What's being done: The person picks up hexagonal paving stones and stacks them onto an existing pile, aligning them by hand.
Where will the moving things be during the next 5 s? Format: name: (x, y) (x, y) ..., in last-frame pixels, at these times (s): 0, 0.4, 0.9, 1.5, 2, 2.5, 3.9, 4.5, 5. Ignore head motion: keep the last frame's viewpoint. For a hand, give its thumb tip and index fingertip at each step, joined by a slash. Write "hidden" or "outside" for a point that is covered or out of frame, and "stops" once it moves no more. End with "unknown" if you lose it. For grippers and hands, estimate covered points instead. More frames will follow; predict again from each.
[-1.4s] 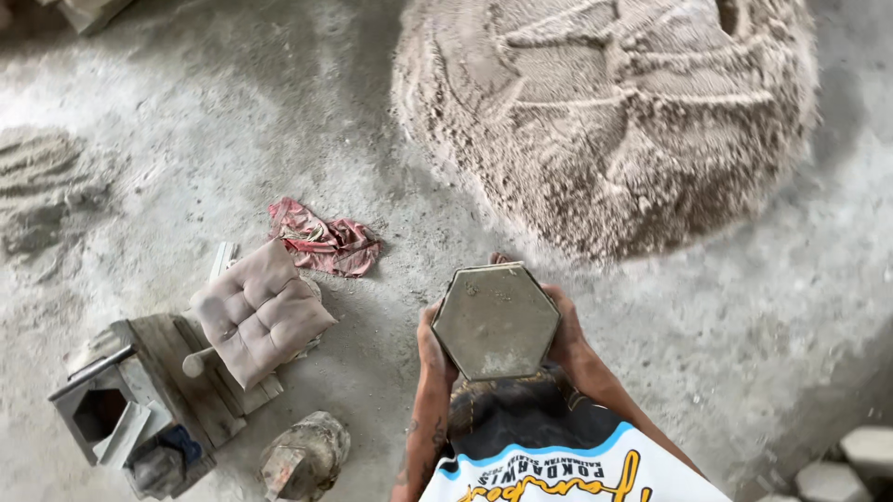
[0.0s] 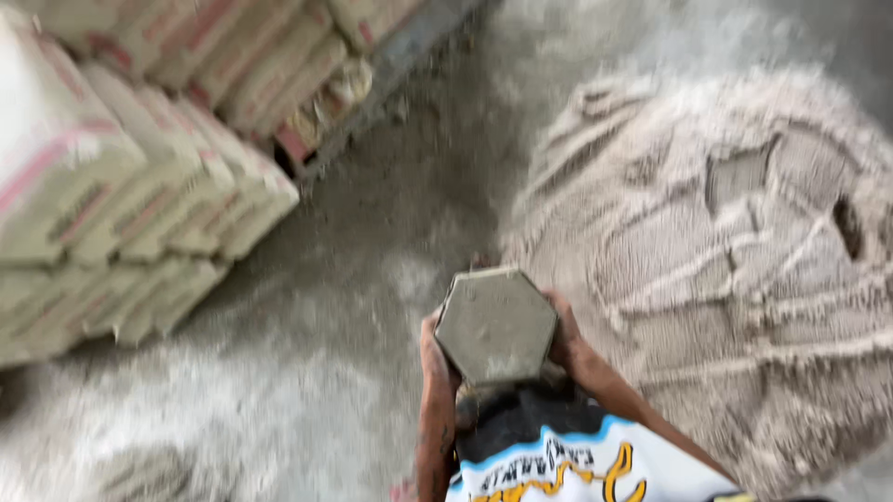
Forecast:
gray hexagonal paving stones: (495, 326) (482, 98) outside outside outside outside outside outside outside
left hand: (443, 304)/(460, 307) (433, 76)/(446, 88) outside outside outside outside outside outside outside
right hand: (536, 285)/(526, 300) (519, 61)/(508, 80) outside outside outside outside outside outside outside

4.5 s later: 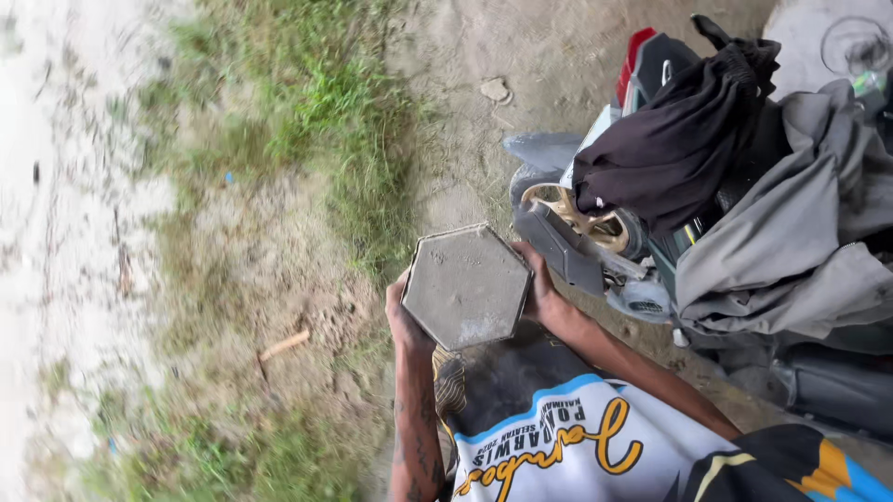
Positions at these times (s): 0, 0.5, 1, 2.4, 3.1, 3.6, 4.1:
gray hexagonal paving stones: (466, 287) (483, 37) outside outside outside outside outside
left hand: (407, 278)/(421, 267) outside outside outside outside outside outside
right hand: (513, 272)/(507, 244) (511, 13)/outside outside outside outside outside outside

